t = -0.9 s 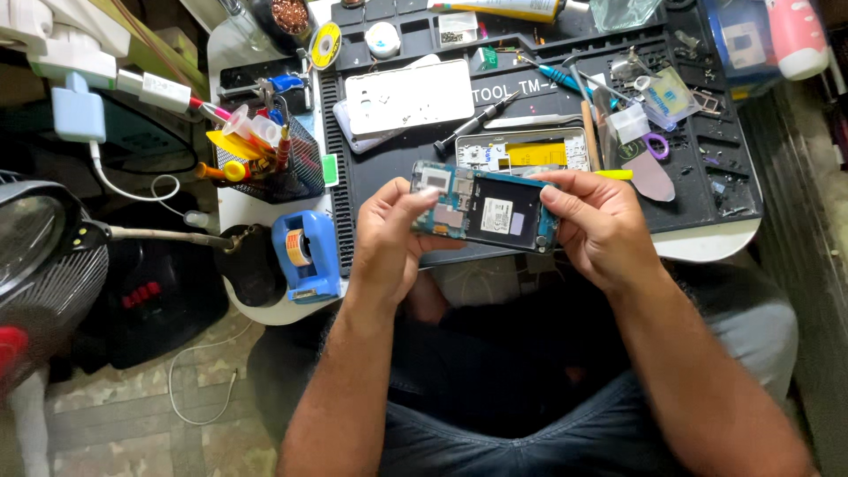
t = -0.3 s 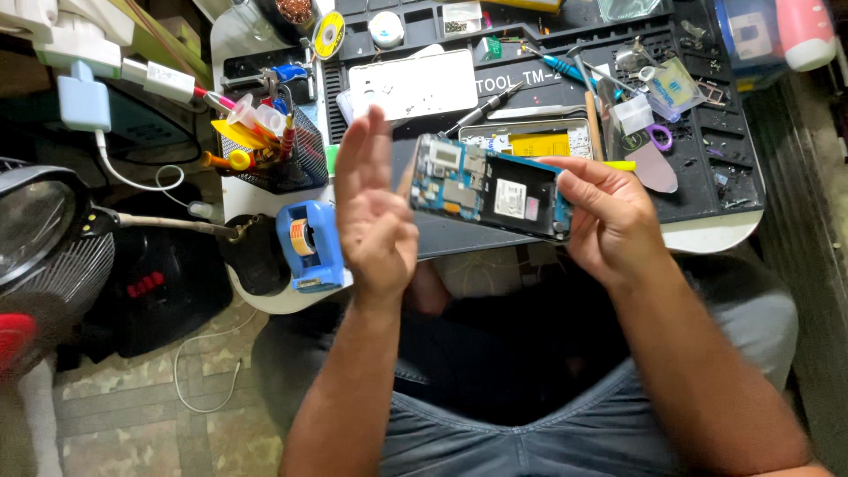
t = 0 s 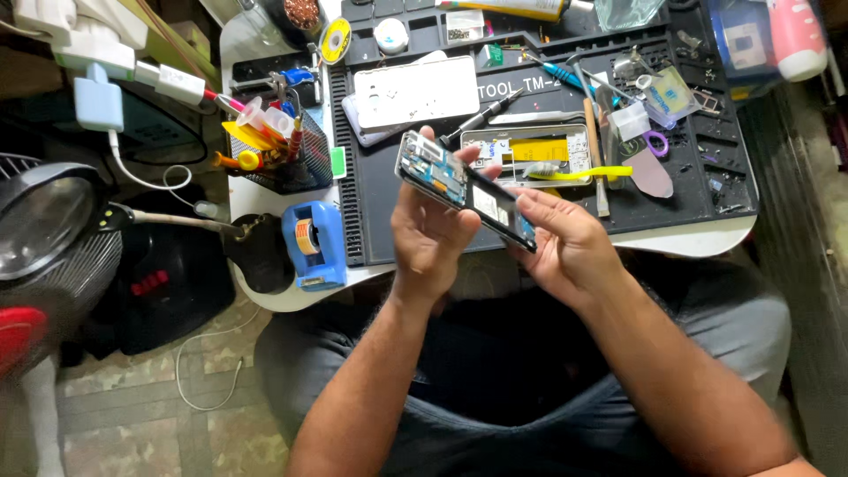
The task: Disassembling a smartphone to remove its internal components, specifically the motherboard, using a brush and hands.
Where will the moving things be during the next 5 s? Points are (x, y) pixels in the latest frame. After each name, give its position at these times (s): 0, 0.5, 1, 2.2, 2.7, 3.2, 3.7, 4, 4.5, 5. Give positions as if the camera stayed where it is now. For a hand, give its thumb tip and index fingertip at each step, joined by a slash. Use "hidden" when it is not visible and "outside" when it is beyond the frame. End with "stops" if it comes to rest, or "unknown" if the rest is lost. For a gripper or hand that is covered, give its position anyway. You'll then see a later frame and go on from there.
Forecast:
opened smartphone with white-framed screen: (466, 189) (484, 177) (492, 209) (494, 198) (500, 187) (483, 201) (482, 198) (482, 201) (482, 197) (500, 178)
left hand: (480, 225)/(424, 135) (475, 193)/(424, 156) (498, 256)/(475, 148) (495, 234)/(469, 159) (482, 220)/(469, 179) (487, 225)/(463, 152) (490, 232)/(455, 141) (498, 224)/(455, 148) (439, 178)/(418, 151) (428, 176)/(427, 159)
right hand: (524, 197)/(502, 185) (503, 222)/(510, 201) (548, 217)/(519, 197) (564, 199)/(534, 184) (572, 177)/(534, 216) (513, 256)/(505, 204) (511, 267)/(504, 199) (503, 279)/(493, 206) (513, 242)/(499, 237) (545, 197)/(550, 151)

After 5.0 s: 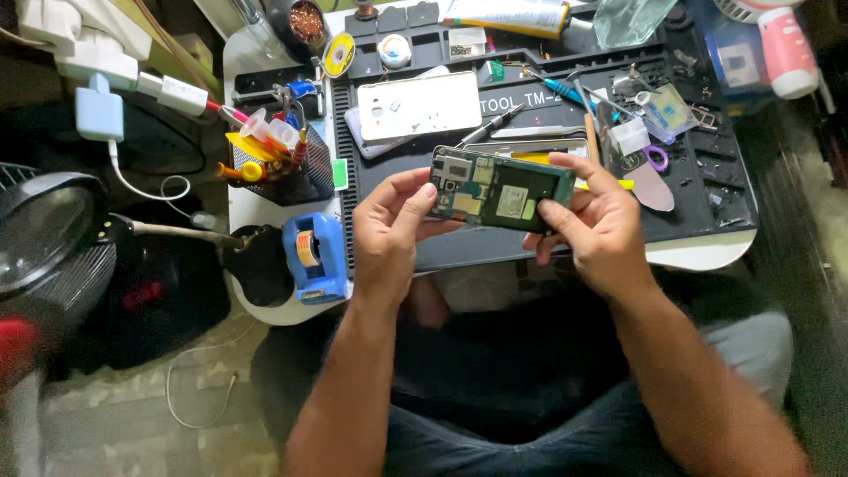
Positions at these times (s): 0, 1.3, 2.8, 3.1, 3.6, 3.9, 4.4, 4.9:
left hand: (431, 188)/(429, 171) (420, 183)/(447, 178) (444, 188)/(439, 178) (440, 188)/(436, 181) (442, 189)/(436, 187) (443, 190)/(441, 184) (447, 204)/(437, 184) (467, 207)/(445, 173)
right hand: (545, 210)/(550, 164) (550, 197)/(550, 155) (550, 197)/(540, 182) stops

